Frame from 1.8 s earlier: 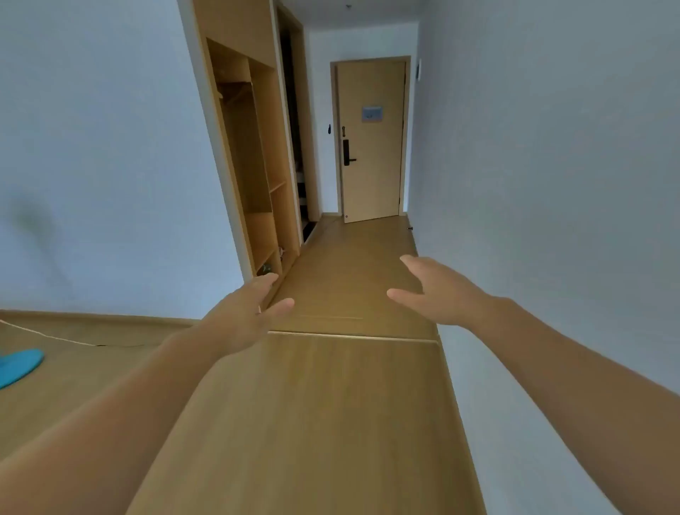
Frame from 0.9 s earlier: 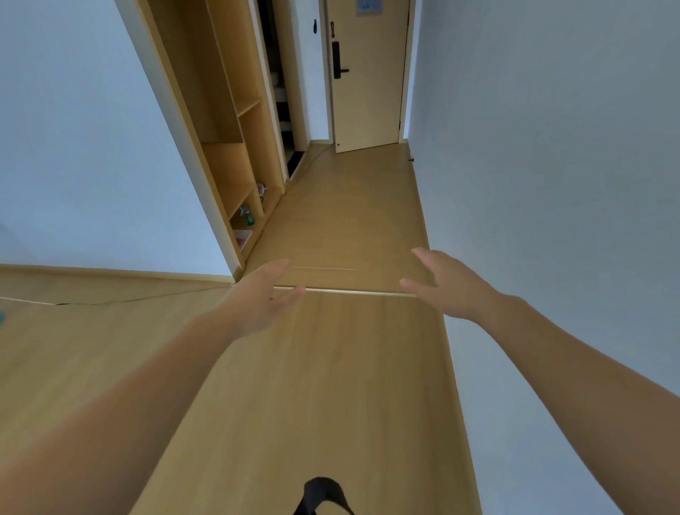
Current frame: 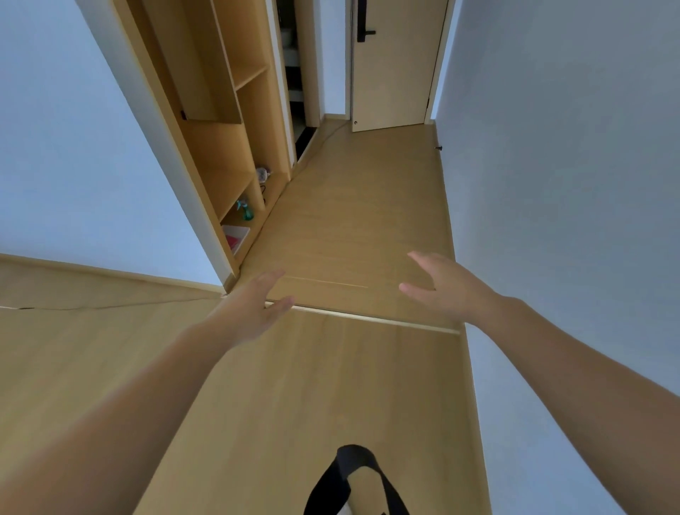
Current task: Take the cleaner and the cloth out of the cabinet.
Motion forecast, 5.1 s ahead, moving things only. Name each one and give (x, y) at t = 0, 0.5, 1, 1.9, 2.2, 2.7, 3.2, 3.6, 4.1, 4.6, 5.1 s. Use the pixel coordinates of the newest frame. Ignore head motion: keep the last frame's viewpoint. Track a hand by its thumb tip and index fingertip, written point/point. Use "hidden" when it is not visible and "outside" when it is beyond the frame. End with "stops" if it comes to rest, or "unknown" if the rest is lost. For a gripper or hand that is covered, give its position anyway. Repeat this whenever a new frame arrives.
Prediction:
left hand: (292, 295)/(282, 265) (303, 226)/(295, 207) (341, 175)/(325, 164) (318, 117)/(308, 111) (306, 112)/(295, 109) (293, 95)/(278, 94) (266, 92)/(251, 90) (235, 93)/(220, 93) (218, 100)/(203, 101) (215, 110)/(202, 111) (218, 135)/(206, 136)
right hand: (402, 283)/(410, 250) (390, 221)/(396, 199) (405, 152)/(403, 138) (357, 106)/(356, 96) (340, 103)/(338, 94) (317, 84)/(310, 78) (282, 80)/(272, 74) (252, 82)/(243, 77) (226, 89)/(215, 86) (220, 101)/(209, 99) (225, 125)/(215, 123)

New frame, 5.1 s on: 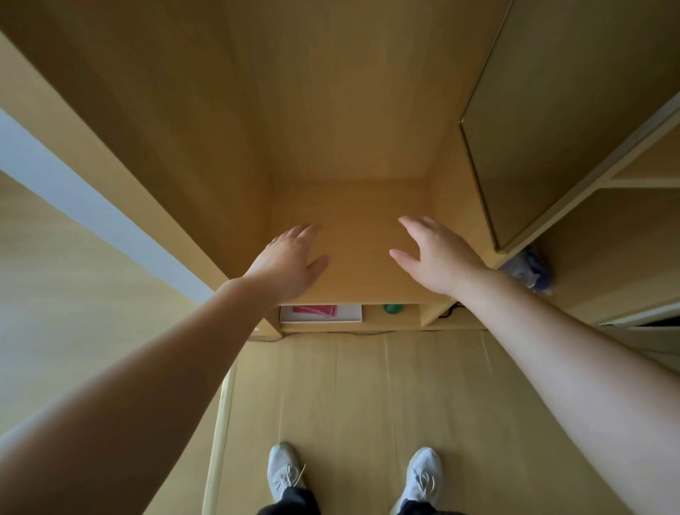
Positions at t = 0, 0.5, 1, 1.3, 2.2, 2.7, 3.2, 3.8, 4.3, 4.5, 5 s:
green spray bottle: (393, 309) (393, 309) (393, 309) (393, 309) (388, 311) (343, 336) (333, 342) (297, 349) (291, 350) (293, 351) (316, 351)
pink cloth: (316, 310) (316, 310) (316, 310) (316, 310) (316, 310) (316, 310) (316, 310) (316, 310) (306, 305) (304, 311) (316, 343)
left hand: (327, 254)/(318, 221) (337, 326)/(334, 309) (343, 328)/(339, 313) (349, 323)/(345, 308) (351, 323)/(348, 305) (340, 327)/(338, 313) (329, 336)/(327, 336) (299, 341)/(298, 339) (295, 343)/(293, 340) (296, 346)/(298, 340) (316, 347)/(317, 340)
right hand: (392, 247)/(400, 211) (373, 319)/(375, 301) (367, 331)/(369, 315) (379, 320)/(383, 306) (390, 303)/(393, 297) (345, 327)/(341, 323) (332, 334)/(329, 330) (317, 311)/(319, 302) (325, 306)/(320, 301) (325, 306)/(321, 301) (324, 328)/(319, 327)

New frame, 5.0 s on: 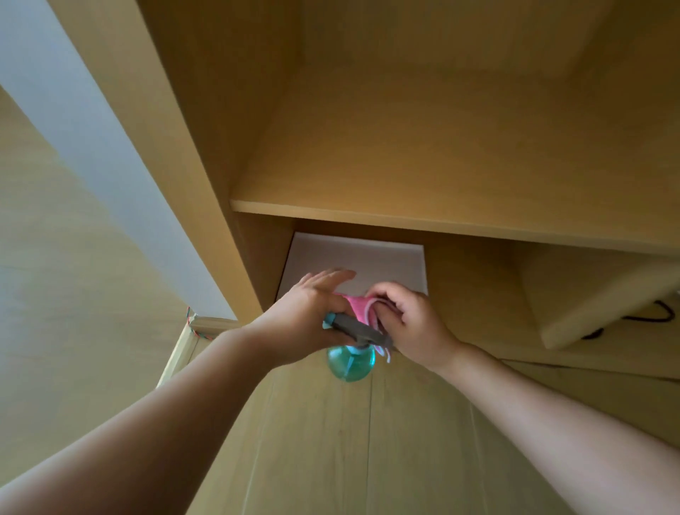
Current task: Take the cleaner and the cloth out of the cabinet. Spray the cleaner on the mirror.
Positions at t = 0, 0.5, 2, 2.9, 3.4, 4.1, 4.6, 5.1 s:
green spray bottle: (353, 354) (420, 308) hidden hidden hidden hidden hidden hidden
pink cloth: (367, 315) (451, 247) hidden hidden hidden hidden hidden hidden
left hand: (355, 342)/(357, 325) (421, 288)/(425, 266) unknown
right hand: (373, 305)/(363, 302) (448, 232)/(432, 222) unknown

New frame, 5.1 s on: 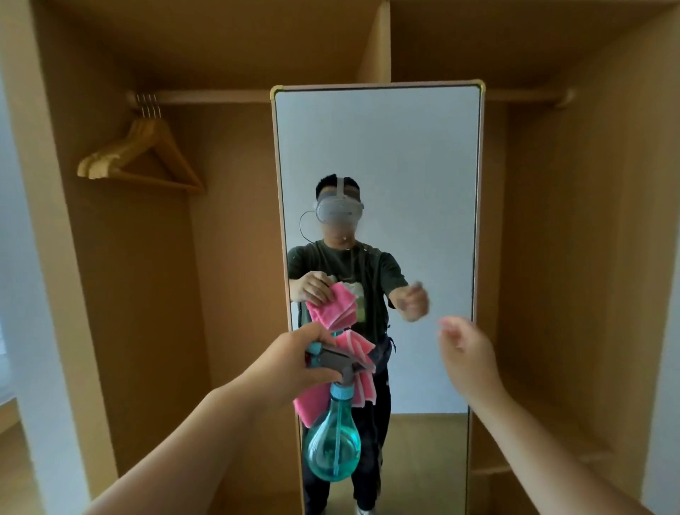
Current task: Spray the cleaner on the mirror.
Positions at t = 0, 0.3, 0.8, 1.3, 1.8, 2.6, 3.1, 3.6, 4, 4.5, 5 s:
green spray bottle: (335, 425) (328, 421) (333, 415) (353, 406) (350, 352) (400, 261) (452, 266) (503, 271) (525, 272) (529, 298) (532, 375)
pink cloth: (338, 377) (315, 378) (290, 391) (292, 394) (285, 346) (247, 300) (280, 301) (324, 300) (335, 304) (332, 323) (325, 363)
left hand: (339, 376)/(335, 353) (330, 370)/(321, 347) (319, 360)/(309, 340) (319, 338)/(319, 352) (296, 316)/(306, 300) (245, 265)/(268, 255) (278, 266)/(300, 258) (324, 264)/(345, 257) (333, 274)/(356, 264) (335, 289)/(356, 279) (327, 329)/(349, 321)
right hand: (442, 330)/(434, 320) (336, 406)/(334, 390) (318, 381)/(320, 362) (340, 361)/(353, 359) (333, 284)/(320, 267) (377, 197)/(374, 203) (432, 202)/(421, 201) (476, 200)/(471, 198) (500, 197)/(498, 195) (498, 223)/(497, 214) (494, 301)/(490, 293)

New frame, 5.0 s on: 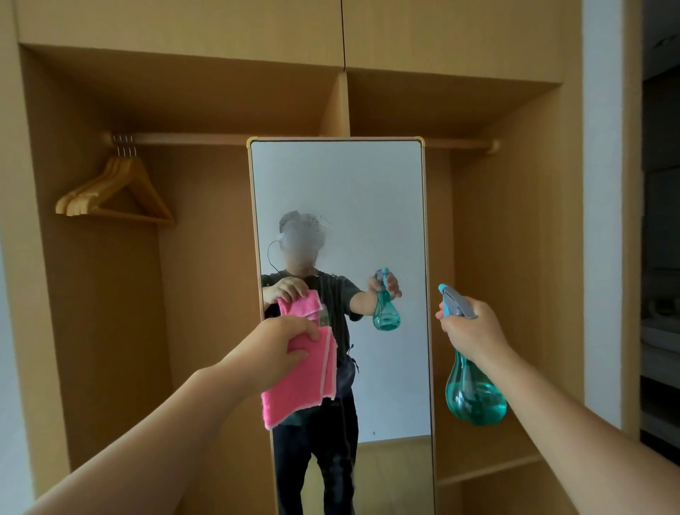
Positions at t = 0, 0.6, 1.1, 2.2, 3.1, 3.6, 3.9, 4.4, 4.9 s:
green spray bottle: (473, 374) (452, 393) (427, 406) (368, 437) (376, 510) outside (447, 514) outside outside
pink cloth: (301, 376) (287, 389) (256, 401) (210, 436) (225, 486) (270, 479) (292, 475) (317, 471) (323, 502)
left hand: (302, 346)/(321, 338) (288, 358)/(307, 351) (257, 368)/(276, 360) (213, 399)/(232, 388) (234, 445)/(251, 440) (277, 441)/(295, 435) (298, 439)/(316, 432) (320, 435)/(340, 432) (325, 465)/(343, 460)
right hand: (440, 314)/(437, 308) (418, 335)/(411, 324) (389, 344)/(388, 341) (342, 384)/(329, 372) (345, 443)/(338, 435) (384, 439)/(386, 446) (409, 442)/(407, 427) (444, 439)/(441, 432) (460, 477)/(449, 455)

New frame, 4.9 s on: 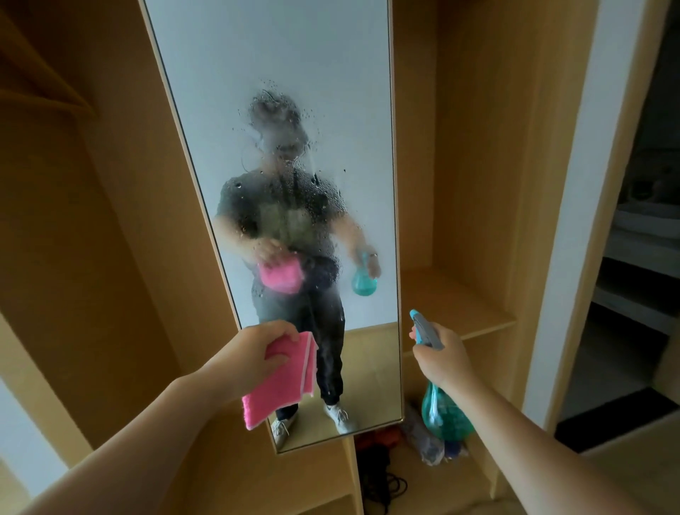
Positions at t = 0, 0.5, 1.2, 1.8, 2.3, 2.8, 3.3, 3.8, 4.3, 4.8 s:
green spray bottle: (444, 399) (439, 435) (395, 444) (369, 453) (343, 474) outside outside outside outside outside
pink cloth: (282, 378) (279, 422) (232, 445) (197, 458) (171, 474) (186, 495) (202, 502) (222, 492) (264, 482) (298, 468)
left hand: (283, 348)/(299, 342) (282, 391)/(297, 381) (238, 414)/(253, 400) (206, 424)/(220, 409) (181, 438)/(195, 421) (195, 459)/(210, 440) (210, 470)/(226, 454) (230, 460)/(247, 447) (269, 453)/(287, 441) (297, 438)/(317, 430)
right hand: (417, 348)/(409, 331) (410, 382)/(403, 369) (368, 395)/(355, 379) (338, 402)/(328, 383) (311, 418)/(306, 417) (315, 460)/(306, 441) (320, 477)/(312, 470) (345, 471)/(335, 455) (387, 475)/(385, 474) (418, 466)/(411, 457)

